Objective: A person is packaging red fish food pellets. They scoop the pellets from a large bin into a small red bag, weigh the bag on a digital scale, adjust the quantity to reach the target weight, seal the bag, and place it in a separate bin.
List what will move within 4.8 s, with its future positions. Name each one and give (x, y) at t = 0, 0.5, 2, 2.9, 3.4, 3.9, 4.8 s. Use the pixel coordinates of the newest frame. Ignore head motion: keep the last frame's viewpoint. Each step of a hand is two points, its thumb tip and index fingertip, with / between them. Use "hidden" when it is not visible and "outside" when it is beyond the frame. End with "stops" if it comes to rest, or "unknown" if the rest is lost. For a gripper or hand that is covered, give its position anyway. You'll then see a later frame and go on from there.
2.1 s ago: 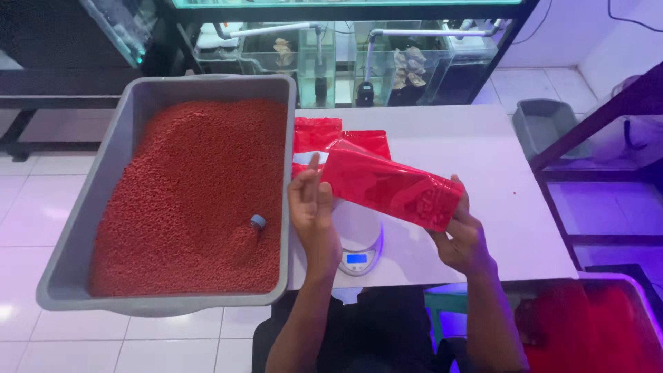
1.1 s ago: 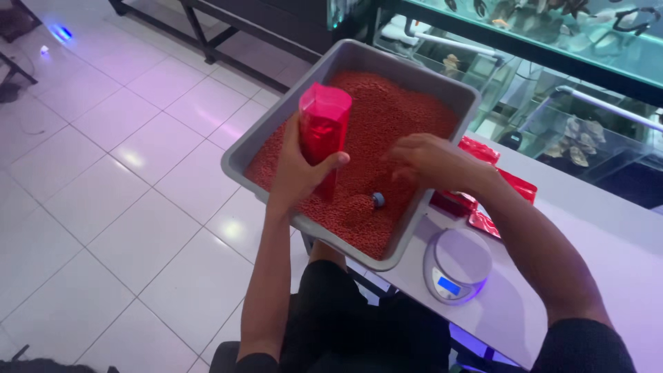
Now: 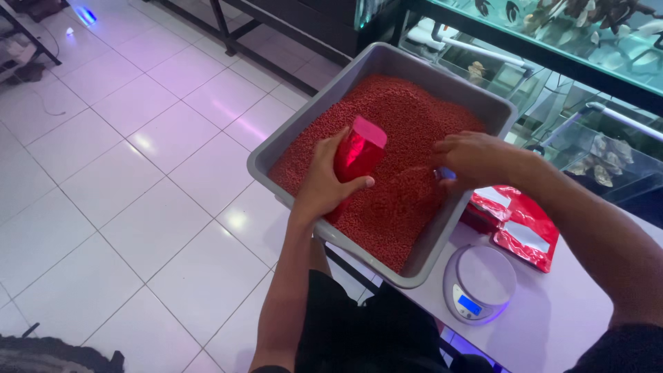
red foil pouch: (355, 161) (374, 169) (364, 160) (370, 168) stops
clear bottle scoop with blue cap: (425, 181) (454, 129) (421, 182) (422, 113) (384, 217) (422, 163) (411, 114)
left hand: (376, 186)/(348, 131) (381, 202)/(368, 142) (379, 184)/(354, 132) (380, 193)/(363, 140) stops
right hand: (441, 187)/(441, 170) (481, 147)/(465, 111) (440, 183)/(431, 172) (457, 123)/(440, 102) (401, 216)/(399, 211) (434, 164)/(433, 152) (435, 127)/(423, 117)

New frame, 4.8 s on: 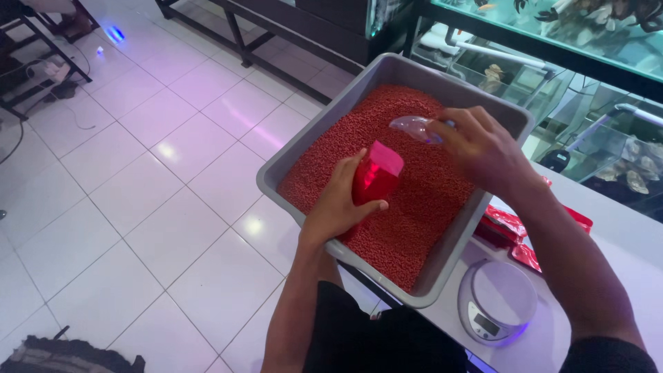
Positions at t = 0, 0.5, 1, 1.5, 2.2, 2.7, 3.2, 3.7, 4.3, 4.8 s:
red foil pouch: (376, 181) (352, 167) (352, 166) (372, 177) (368, 177) (368, 177) (379, 186) (387, 192) stops
clear bottle scoop with blue cap: (420, 128) (390, 227) (411, 185) (431, 131) (425, 144) (387, 232) (448, 176) (424, 159) (421, 199) (418, 230)
left hand: (388, 211)/(367, 152) (377, 184)/(336, 136) (372, 182)/(336, 135) (383, 202)/(363, 150) (384, 198)/(358, 149) (386, 201)/(358, 147) (391, 212)/(374, 157) (391, 217)/(383, 165) (389, 224)/(380, 165) (389, 223)/(381, 165)
right hand: (445, 140)/(432, 131) (413, 238)/(406, 227) (435, 180)/(419, 174) (462, 133)/(443, 113) (452, 161)/(432, 138) (402, 243)/(411, 238) (473, 174)/(460, 157) (455, 176)/(441, 157) (427, 230)/(426, 241) (443, 223)/(438, 222)

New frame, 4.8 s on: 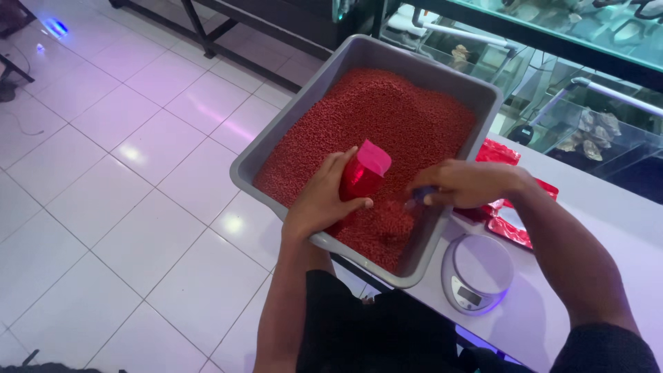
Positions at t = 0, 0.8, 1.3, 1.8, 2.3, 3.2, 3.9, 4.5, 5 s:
red foil pouch: (363, 177) (364, 180) (363, 177) (363, 177) (363, 180) (317, 152) (325, 153) (351, 167) (356, 173)
clear bottle scoop with blue cap: (400, 212) (401, 123) (402, 159) (402, 191) (413, 138) hidden (388, 165) (409, 121) (395, 115)
left hand: (370, 208)/(359, 149) (370, 211)/(358, 152) (369, 209)/(358, 150) (369, 209)/(358, 151) (371, 205)/(355, 152) (344, 160)/(302, 125) (347, 165)/(308, 125) (364, 190)/(342, 141) (365, 194)/(346, 144)
right hand: (424, 203)/(418, 203) (431, 137)/(415, 120) (415, 229)/(396, 218) (419, 185)/(413, 182) (444, 143)/(422, 116) (398, 221)/(384, 212) (411, 159)/(394, 149) (441, 121)/(420, 103) (430, 128)/(412, 108)

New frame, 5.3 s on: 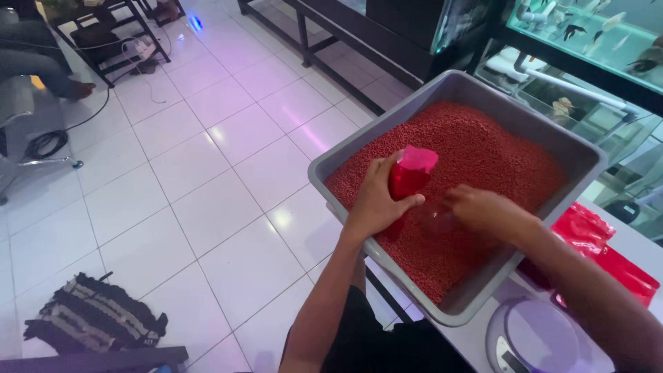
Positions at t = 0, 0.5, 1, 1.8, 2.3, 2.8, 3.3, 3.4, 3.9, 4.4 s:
red foil pouch: (409, 182) (411, 186) (420, 192) (415, 200) (409, 193) (414, 205) (423, 210) (422, 209) (450, 212) (605, 355)
clear bottle scoop with blue cap: (437, 213) (436, 245) (495, 176) (472, 190) (431, 257) (499, 191) (483, 169) (491, 170) (450, 252) (450, 252)
left hand: (427, 203)/(402, 152) (426, 208)/(406, 157) (428, 217)/(419, 166) (428, 218)/(417, 151) (426, 212)/(408, 147) (426, 226)/(417, 159) (429, 240)/(426, 168) (429, 234)/(425, 163) (464, 238)/(436, 158) outside/(601, 302)
right hand: (465, 212)/(453, 216) (447, 256)/(450, 251) (526, 185)/(511, 160) (493, 212)/(485, 187) (444, 279)/(452, 266) (526, 203)/(525, 182) (501, 199)/(505, 176) (505, 200)/(510, 177) (452, 274)/(473, 229) outside/(597, 362)

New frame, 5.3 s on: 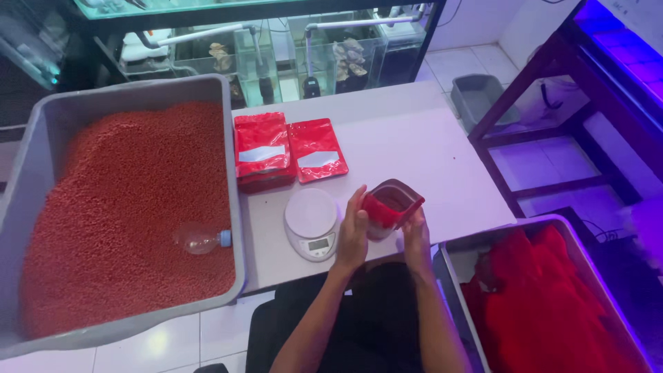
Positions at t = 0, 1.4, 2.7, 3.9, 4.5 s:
red foil pouch: (390, 209) (310, 191) (286, 196) (245, 205) (244, 205)
left hand: (361, 209)/(364, 187) (286, 213)/(277, 177) (309, 219)/(281, 196) (239, 221)/(244, 195) (242, 219)/(246, 195)
right hand: (424, 220)/(404, 191) (356, 190)/(322, 175) (317, 229)/(324, 191) (277, 222)/(288, 168) (279, 222)/(290, 170)

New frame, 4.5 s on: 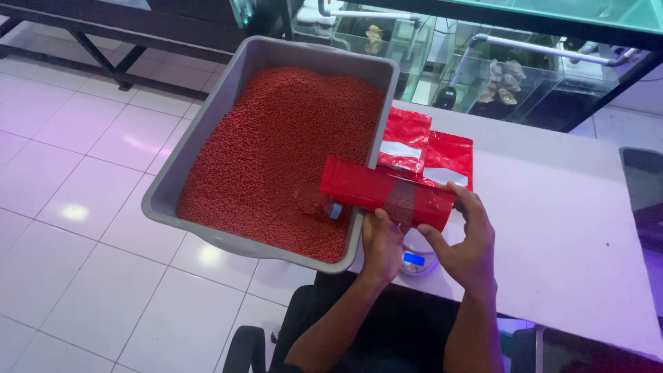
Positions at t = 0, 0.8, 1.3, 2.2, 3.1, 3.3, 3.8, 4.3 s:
red foil pouch: (386, 194) (436, 206) (445, 213) (445, 212) (398, 192) (391, 187) (387, 185) (397, 189)
left hand: (377, 206)/(384, 183) (434, 229)/(426, 202) (450, 240)/(438, 187) (447, 249)/(428, 193) (399, 214)/(385, 185) (395, 209)/(385, 180) (394, 208)/(384, 181) (404, 211)/(385, 180)
right hand: (417, 226)/(453, 183) (418, 242)/(439, 216) (432, 241)/(454, 207) (468, 223)/(445, 215) (423, 235)/(479, 185) (423, 228)/(476, 176) (422, 221)/(463, 173) (417, 235)/(452, 193)

